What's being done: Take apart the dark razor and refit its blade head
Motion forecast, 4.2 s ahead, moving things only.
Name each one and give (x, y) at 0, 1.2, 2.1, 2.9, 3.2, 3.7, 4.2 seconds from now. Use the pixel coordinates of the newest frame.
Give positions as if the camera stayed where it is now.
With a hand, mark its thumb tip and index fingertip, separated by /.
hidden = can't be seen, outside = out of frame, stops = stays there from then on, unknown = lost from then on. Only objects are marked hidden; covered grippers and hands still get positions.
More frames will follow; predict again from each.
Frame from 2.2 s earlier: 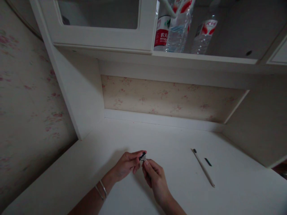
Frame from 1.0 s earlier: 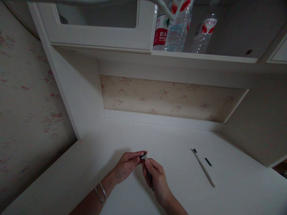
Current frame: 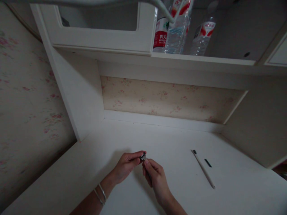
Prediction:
dark razor handle: (148, 173) (144, 173) (143, 172) (146, 180) (146, 181) (145, 175) (149, 177)
razor blade head: (143, 156) (142, 159) (142, 159) (140, 160) (139, 160) (140, 156) (140, 161)
left hand: (140, 160)/(143, 153) (138, 163)/(142, 156) (138, 163)/(142, 157) (136, 165)/(140, 159) (136, 165)/(140, 159) (137, 160)/(142, 154) (138, 166)/(143, 161)
right hand: (146, 159)/(145, 173) (143, 167)/(140, 174) (143, 166)/(139, 174) (143, 164)/(142, 176) (144, 164)/(138, 172) (143, 161)/(140, 170) (144, 163)/(141, 172)

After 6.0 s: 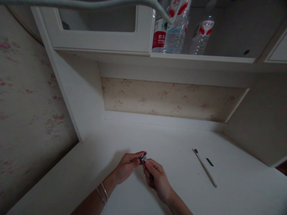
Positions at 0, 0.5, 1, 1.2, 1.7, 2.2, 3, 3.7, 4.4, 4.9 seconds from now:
dark razor handle: (149, 173) (148, 172) (149, 174) (149, 174) (147, 174) (146, 174) (146, 174) (144, 176) (146, 174) (148, 172)
razor blade head: (143, 156) (143, 156) (142, 157) (142, 158) (142, 158) (142, 157) (142, 158) (141, 161) (137, 153) (138, 152)
left hand: (139, 161)/(143, 154) (139, 160)/(144, 154) (138, 162)/(143, 155) (138, 162)/(143, 155) (138, 162)/(142, 156) (138, 162)/(141, 155) (137, 163)/(141, 156) (136, 166)/(140, 159) (133, 157)/(136, 151) (134, 157)/(137, 152)
right hand: (146, 160)/(147, 172) (146, 161)/(144, 170) (146, 161)/(145, 171) (146, 161)/(145, 173) (145, 163)/(145, 174) (145, 164)/(144, 174) (144, 165)/(144, 174) (143, 170)/(139, 175) (145, 170)/(141, 175) (148, 167)/(144, 174)

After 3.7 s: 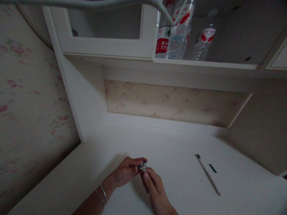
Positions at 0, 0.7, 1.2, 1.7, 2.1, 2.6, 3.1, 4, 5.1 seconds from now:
razor blade head: (142, 164) (138, 156) (139, 155) (143, 161) stops
left hand: (137, 169)/(141, 162) (134, 160)/(138, 154) (135, 160)/(138, 155) (139, 165)/(143, 159) (139, 166)/(144, 159) (139, 166)/(143, 159) (139, 166)/(143, 158) (139, 165)/(145, 159) (139, 167)/(144, 161)
right hand: (144, 174)/(140, 179) (147, 174)/(142, 179) (149, 171)/(145, 178) (146, 171)/(142, 179) (146, 170)/(143, 180) (145, 169)/(144, 180) (145, 169)/(143, 179) (145, 165)/(146, 178) (148, 165)/(143, 176)

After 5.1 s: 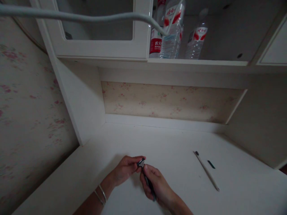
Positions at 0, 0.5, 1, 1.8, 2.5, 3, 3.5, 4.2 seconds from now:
dark razor handle: (148, 182) (150, 188) (150, 180) (149, 171) (152, 172) (199, 160) (198, 163) (196, 166)
razor blade head: (141, 162) (140, 169) (141, 162) (144, 155) (145, 157) (190, 150) (189, 152) (188, 153)
left hand: (137, 166)/(142, 160) (137, 174)/(144, 169) (137, 167)/(142, 160) (140, 157)/(143, 158) (142, 161)/(143, 154) (144, 162)/(147, 158) (144, 163)/(147, 164) (147, 183)/(156, 174)
right hand: (146, 164)/(142, 175) (143, 168)/(139, 180) (147, 164)/(142, 169) (148, 159)/(141, 165) (149, 169)/(146, 166) (196, 159)/(195, 159) (196, 163)/(195, 162) (141, 194)/(136, 189)

